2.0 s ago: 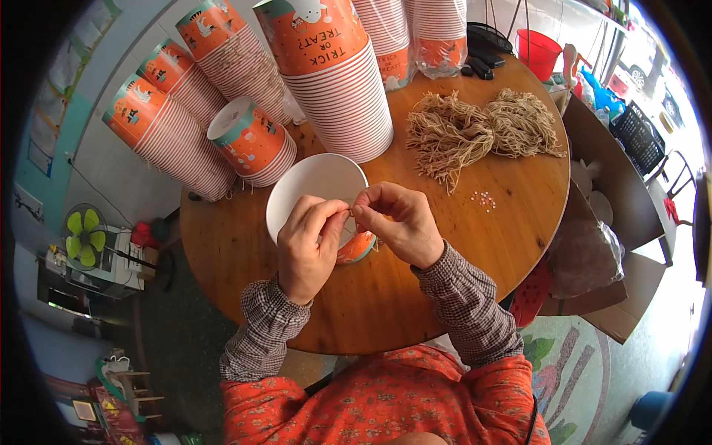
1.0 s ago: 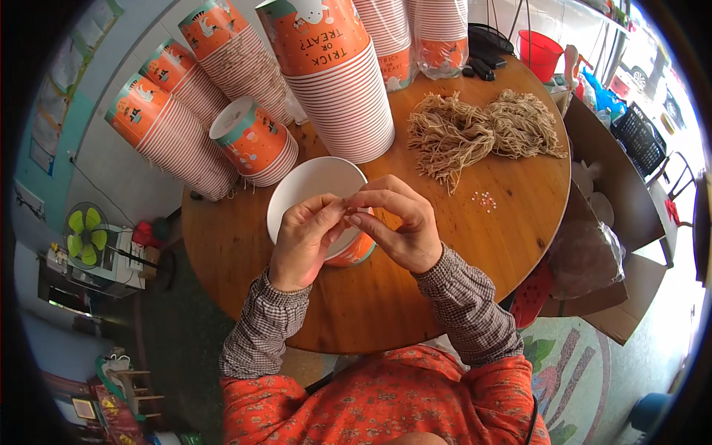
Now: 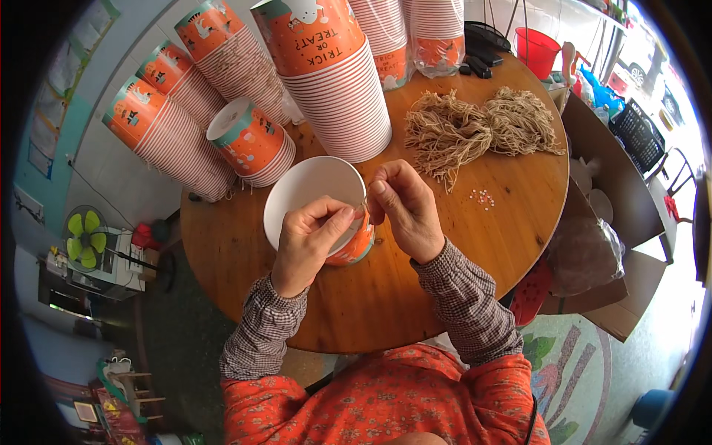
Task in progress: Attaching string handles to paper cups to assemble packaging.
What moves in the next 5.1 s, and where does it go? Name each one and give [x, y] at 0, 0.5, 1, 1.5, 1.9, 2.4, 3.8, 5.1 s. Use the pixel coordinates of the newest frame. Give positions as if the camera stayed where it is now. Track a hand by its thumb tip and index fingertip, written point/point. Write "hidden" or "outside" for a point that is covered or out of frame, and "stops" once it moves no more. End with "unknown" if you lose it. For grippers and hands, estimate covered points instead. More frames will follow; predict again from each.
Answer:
orange paper cup with white interior: [316, 197] [315, 198] [309, 196] [309, 194] [309, 191] [312, 196] [339, 196] [311, 209]
tan twine string handle: [365, 205] [365, 201] [355, 207] [364, 207] [358, 201] [357, 220] [350, 215] [349, 233]
left hand: [347, 210]/[356, 216] [353, 221]/[350, 227] [335, 210]/[337, 208] [354, 215]/[356, 204] [348, 212]/[351, 202] [336, 228]/[334, 223] [324, 220]/[323, 222] [341, 242]/[337, 238]
right hand: [375, 182]/[374, 186] [380, 175]/[378, 179] [377, 184]/[376, 188] [370, 194]/[370, 191] [361, 208]/[361, 195] [380, 211]/[380, 191] [409, 171]/[401, 158] [353, 223]/[351, 214]

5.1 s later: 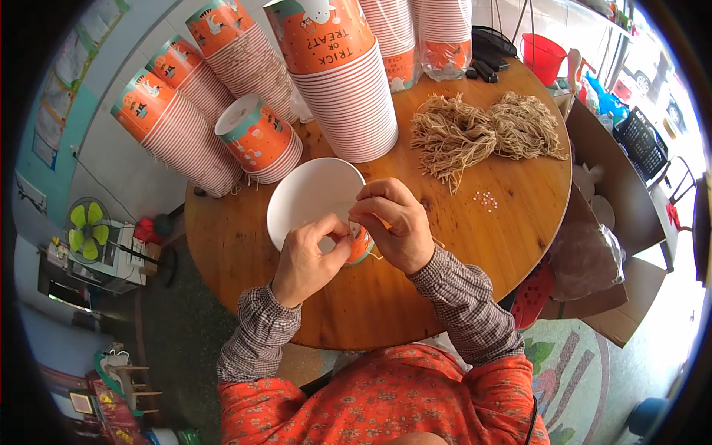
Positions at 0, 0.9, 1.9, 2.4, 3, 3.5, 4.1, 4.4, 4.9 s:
orange paper cup with white interior: [318, 205] [321, 203] [280, 197] [280, 197] [280, 197] [280, 197] [280, 197] [285, 188] [302, 189]
tan twine string handle: [356, 229] [410, 229] [342, 196] [328, 202] [325, 199] [327, 200] [324, 199] [341, 174] [335, 153]
left hand: [347, 238]/[344, 234] [268, 218]/[276, 212] [354, 218]/[383, 239] [364, 227]/[366, 236] [334, 213]/[354, 231] [352, 224]/[352, 231] [351, 229]/[346, 221] [323, 216]/[313, 204] [309, 218]/[306, 208]
right hand: [360, 219]/[359, 211] [433, 175]/[424, 168] [379, 203]/[375, 190] [373, 208]/[367, 205] [366, 218]/[369, 220] [365, 222]/[366, 221] [369, 222]/[369, 222] [427, 162]/[423, 161] [347, 213]/[350, 209]

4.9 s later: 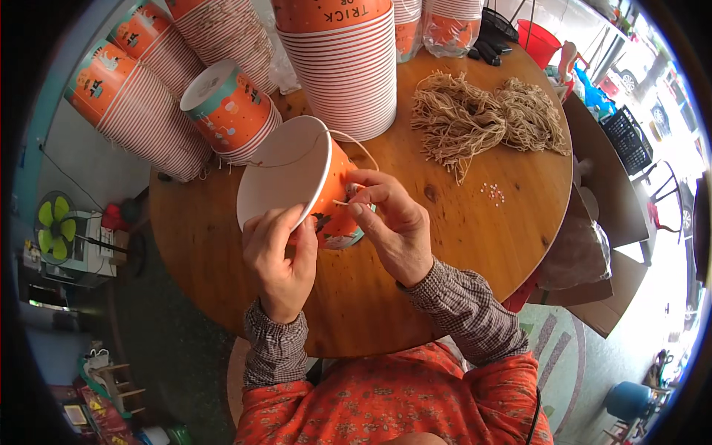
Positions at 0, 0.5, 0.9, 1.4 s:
left hand: [304, 217]/[301, 206] [320, 216]/[318, 203] [329, 217]/[332, 202] [330, 221]/[332, 207]
right hand: [352, 211]/[355, 206] [388, 201]/[379, 197] [395, 192]/[384, 190] [373, 210]/[367, 209]

